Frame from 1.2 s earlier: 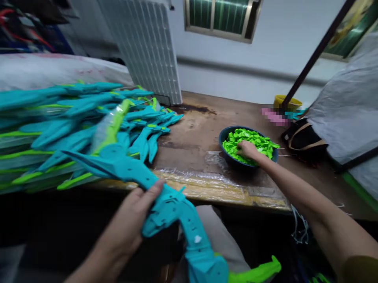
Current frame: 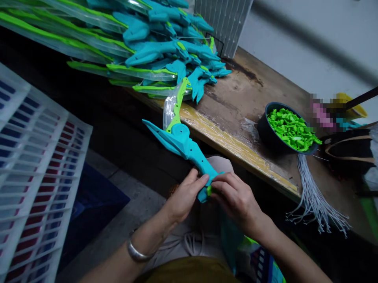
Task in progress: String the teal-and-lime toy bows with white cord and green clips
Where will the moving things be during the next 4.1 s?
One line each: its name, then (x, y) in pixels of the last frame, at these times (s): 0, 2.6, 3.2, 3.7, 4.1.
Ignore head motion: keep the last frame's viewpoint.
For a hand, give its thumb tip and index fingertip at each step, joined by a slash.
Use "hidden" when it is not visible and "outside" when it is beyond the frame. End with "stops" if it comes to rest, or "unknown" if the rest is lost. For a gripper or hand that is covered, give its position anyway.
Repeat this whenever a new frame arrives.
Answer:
teal-and-lime toy bow: (208, 177) (208, 180) (202, 194) (207, 177) (205, 180)
small green clip: (209, 190) (209, 185) (205, 198) hidden hidden
small green clip: hidden hidden (250, 149) (217, 177) (207, 180)
left hand: (215, 173)/(210, 172) (212, 187)/(209, 178) (197, 185)/(207, 183) (204, 165)/(203, 172) (205, 165)/(206, 170)
right hand: (213, 191)/(207, 188) (278, 133)/(282, 135) (252, 146)/(250, 146) (220, 180)/(214, 177) (213, 183)/(210, 183)

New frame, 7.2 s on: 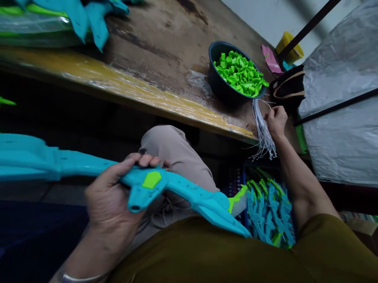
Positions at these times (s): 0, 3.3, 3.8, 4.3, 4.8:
teal-and-lime toy bow: (151, 181) (66, 203) (130, 192) (112, 220) (104, 228)
small green clip: (152, 180) (63, 217) (132, 202) hidden hidden

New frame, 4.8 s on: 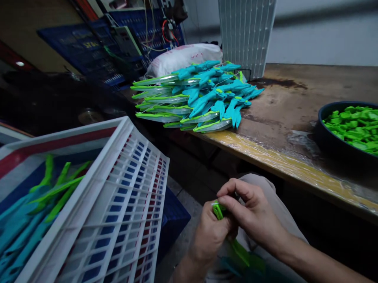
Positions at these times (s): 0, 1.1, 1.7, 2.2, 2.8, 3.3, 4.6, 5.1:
teal-and-lime toy bow: (251, 266) (205, 244) (203, 244) (205, 241) (209, 220) hidden (262, 272) (261, 267)
white cord: hidden (210, 248) (211, 243) (211, 239) (322, 268) (243, 214) (230, 208) (316, 248)
left hand: (243, 209)/(233, 232) (230, 237)/(224, 202) (224, 251)/(224, 203) (227, 233)/(226, 201) (233, 223)/(222, 185) unknown
right hand: (222, 197)/(221, 203) (222, 239)/(214, 261) (224, 247)/(213, 252) (220, 233)/(219, 257) (220, 236)/(213, 240) (244, 183)/(239, 187) (228, 206)/(234, 214) (237, 204)/(238, 215)

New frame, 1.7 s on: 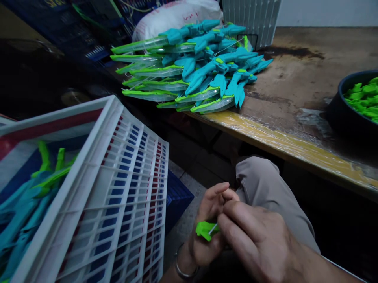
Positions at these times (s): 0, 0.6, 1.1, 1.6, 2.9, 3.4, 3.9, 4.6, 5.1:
teal-and-lime toy bow: (204, 230) (206, 226) (211, 204) hidden (267, 253) (266, 249) (263, 250) (262, 251) (265, 257)
white cord: (213, 229) (213, 225) (339, 256) (250, 201) (233, 192) (330, 232) (321, 232) (314, 225) (323, 231)
left hand: (228, 238)/(227, 187) (231, 218)/(229, 185) (236, 207)/(224, 168) unknown
right hand: (228, 235)/(216, 236) (224, 221)/(223, 241) (223, 221)/(215, 223) (251, 166)/(245, 170) (231, 190)/(237, 197) (241, 187)/(241, 199) (241, 190)/(234, 195) (241, 195)/(237, 195) (243, 193)/(240, 200)

